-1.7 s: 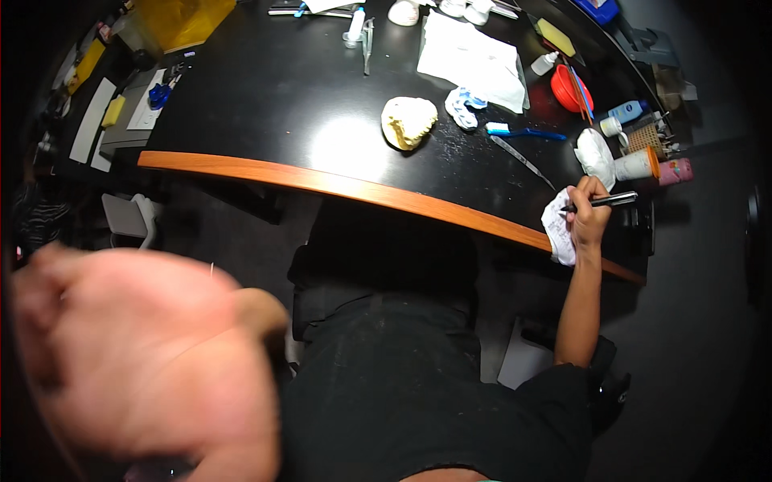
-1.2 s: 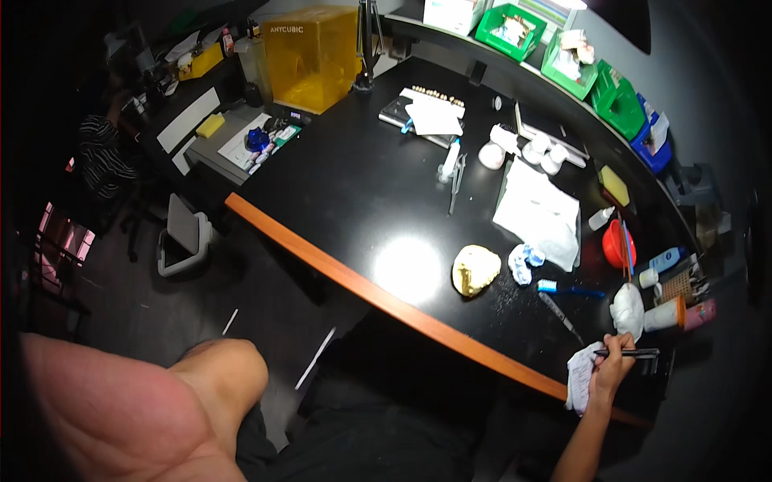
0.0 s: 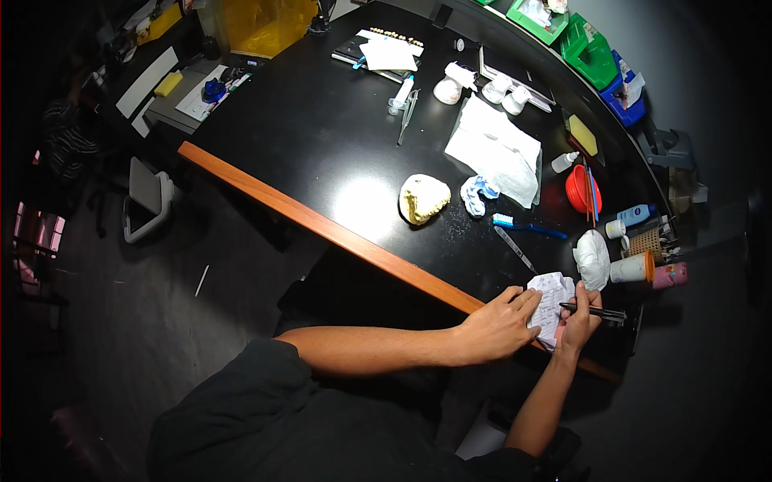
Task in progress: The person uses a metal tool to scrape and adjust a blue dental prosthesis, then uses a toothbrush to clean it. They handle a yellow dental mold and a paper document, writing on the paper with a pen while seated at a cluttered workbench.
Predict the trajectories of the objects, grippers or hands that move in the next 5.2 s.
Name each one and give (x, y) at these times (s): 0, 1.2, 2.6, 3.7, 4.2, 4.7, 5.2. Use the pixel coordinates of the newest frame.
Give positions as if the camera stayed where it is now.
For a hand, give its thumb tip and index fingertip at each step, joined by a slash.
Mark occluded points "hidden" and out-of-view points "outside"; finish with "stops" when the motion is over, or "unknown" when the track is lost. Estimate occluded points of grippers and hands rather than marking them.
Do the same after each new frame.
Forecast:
left hand: (524, 338)/(538, 323) (519, 342)/(541, 322) (515, 335)/(544, 320) (517, 339)/(543, 327) (520, 340)/(543, 327) (521, 339)/(544, 327) (492, 309)/(496, 301)
right hand: (583, 282)/(582, 303) (595, 286)/(581, 299) (590, 282)/(577, 298) (600, 283)/(581, 298) stops

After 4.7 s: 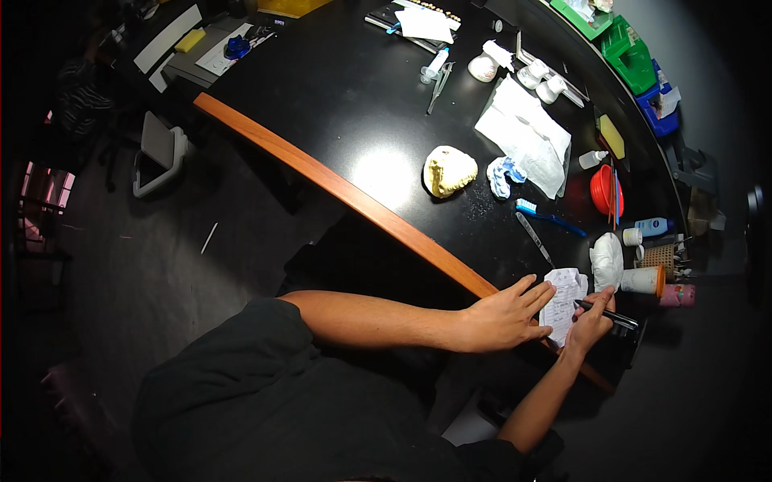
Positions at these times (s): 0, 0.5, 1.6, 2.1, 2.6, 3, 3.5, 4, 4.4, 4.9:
left hand: (527, 332)/(551, 323) (505, 296)/(512, 289) (456, 198)/(469, 164) (459, 198)/(459, 157) (464, 170)/(443, 159) (452, 188)/(443, 160) (460, 176)/(446, 150) stops

